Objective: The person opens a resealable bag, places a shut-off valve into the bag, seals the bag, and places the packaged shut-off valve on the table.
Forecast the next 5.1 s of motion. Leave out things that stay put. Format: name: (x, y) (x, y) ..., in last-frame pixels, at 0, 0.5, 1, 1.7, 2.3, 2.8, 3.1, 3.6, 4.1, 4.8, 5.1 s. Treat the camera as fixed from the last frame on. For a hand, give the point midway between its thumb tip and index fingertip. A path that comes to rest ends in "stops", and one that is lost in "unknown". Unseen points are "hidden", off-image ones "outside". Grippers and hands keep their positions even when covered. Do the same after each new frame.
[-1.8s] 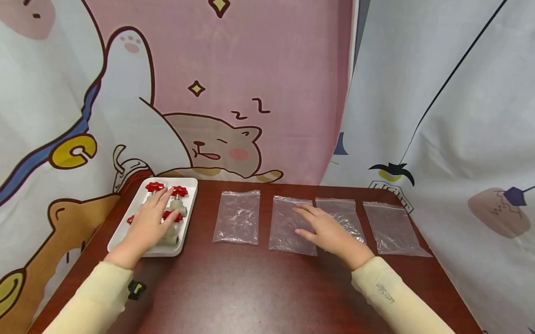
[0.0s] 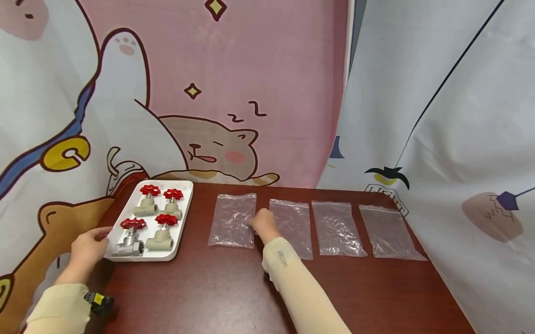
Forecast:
clear resealable plastic bag: (233, 220) (236, 220) (244, 210) (264, 218) (268, 233) (271, 241) (273, 243) stops
left hand: (110, 234) (110, 234) (110, 234) (111, 232) (180, 203) (242, 221) (249, 232) (251, 241) (254, 251) (257, 249) (262, 249)
right hand: (256, 224) (259, 220) (267, 209) (292, 217) (297, 230) (298, 234) (300, 233) (297, 230) (294, 228) (285, 225) (267, 233)

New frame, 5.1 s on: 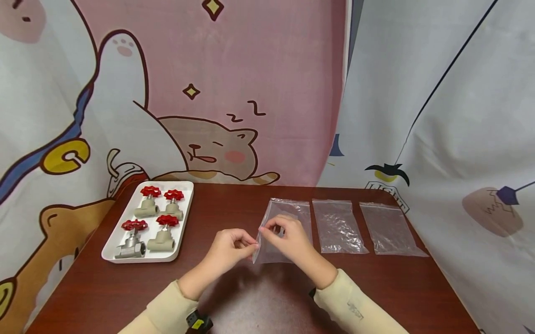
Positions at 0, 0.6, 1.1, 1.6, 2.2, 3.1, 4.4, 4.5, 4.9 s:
clear resealable plastic bag: (275, 243) (275, 242) (270, 235) (264, 251) (259, 240) (265, 237) stops
left hand: (264, 248) (264, 242) (253, 233) (258, 227) (244, 220) (256, 240) (210, 218) (196, 215) (164, 221)
right hand: (268, 232) (271, 229) (279, 235) (270, 250) (278, 257) (289, 244) stops

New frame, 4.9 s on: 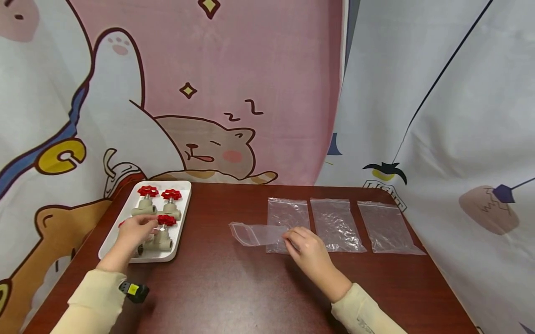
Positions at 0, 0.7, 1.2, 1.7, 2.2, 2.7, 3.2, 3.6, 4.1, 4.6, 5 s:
clear resealable plastic bag: (260, 236) (260, 235) (260, 235) (260, 234) (260, 233) (263, 226) (262, 225) (262, 224) (259, 222) (255, 228) (256, 229)
beige shut-off valve with red handwheel: (161, 236) (162, 235) (162, 233) (163, 219) (169, 213) (184, 214) (205, 216) (218, 217) (229, 219) (237, 227) (239, 229)
left hand: (161, 221) (167, 233) (168, 232) (173, 215) (173, 210) (187, 211) (204, 215) (217, 213) (229, 215) (236, 223) (239, 225)
right hand: (290, 240) (290, 239) (290, 240) (289, 239) (290, 239) (291, 236) (290, 236) (289, 236) (286, 236) (282, 235) (271, 239)

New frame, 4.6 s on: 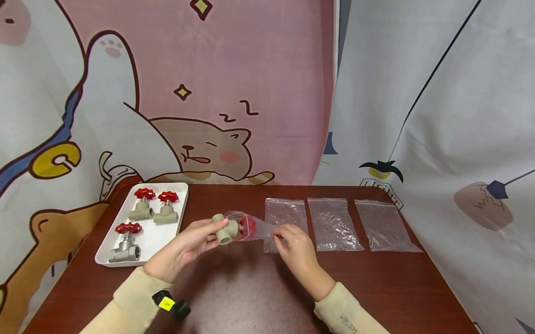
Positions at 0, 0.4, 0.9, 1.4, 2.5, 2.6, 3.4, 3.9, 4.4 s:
clear resealable plastic bag: (252, 228) (253, 230) (259, 233) (268, 238) (265, 238) (266, 240) (266, 245) stops
beige shut-off valve with red handwheel: (232, 228) (234, 230) (238, 233) (243, 236) (258, 239) (260, 242) (266, 256) stops
left hand: (233, 223) (235, 226) (239, 227) (244, 233) (244, 243) (244, 243) (245, 241) (246, 242) (263, 229)
right hand: (279, 235) (268, 240) (259, 242) (254, 245) (279, 223) (280, 222) (282, 223) (282, 222) (278, 226)

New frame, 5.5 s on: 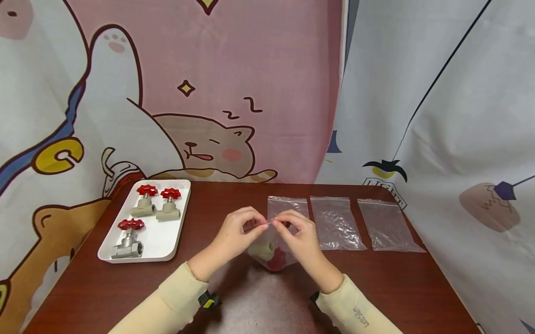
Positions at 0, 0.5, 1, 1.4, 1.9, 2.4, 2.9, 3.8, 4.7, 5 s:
clear resealable plastic bag: (268, 243) (269, 243) (269, 243) (270, 243) (271, 243) (271, 242) (272, 241) (270, 240) (245, 236) (231, 231)
beige shut-off valve with red handwheel: (267, 254) (268, 254) (269, 254) (269, 254) (270, 254) (270, 253) (270, 252) (269, 251) (251, 246) (237, 241)
left hand: (274, 227) (267, 229) (264, 231) (262, 232) (257, 234) (250, 235) (247, 236) (245, 237) (125, 227) (101, 239)
right hand: (279, 223) (282, 222) (284, 222) (286, 221) (289, 220) (292, 218) (292, 217) (289, 219) (258, 215) (241, 208)

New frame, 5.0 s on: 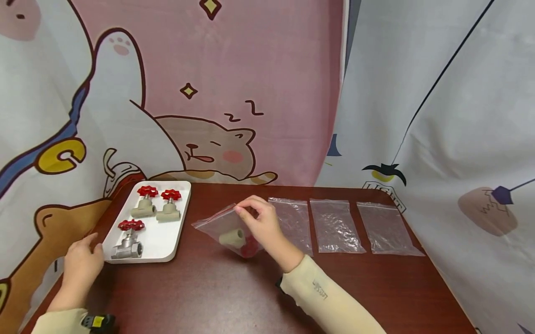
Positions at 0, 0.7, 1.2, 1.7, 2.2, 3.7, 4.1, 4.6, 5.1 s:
clear resealable plastic bag: (232, 232) (221, 219) (223, 219) (223, 219) (223, 216) (228, 220) stops
beige shut-off valve with red handwheel: (237, 242) (224, 232) (223, 228) (223, 229) (222, 227) stops
right hand: (241, 210) (225, 193) (225, 190) (224, 192) (226, 213) (241, 221) (265, 214) (309, 217) (312, 226)

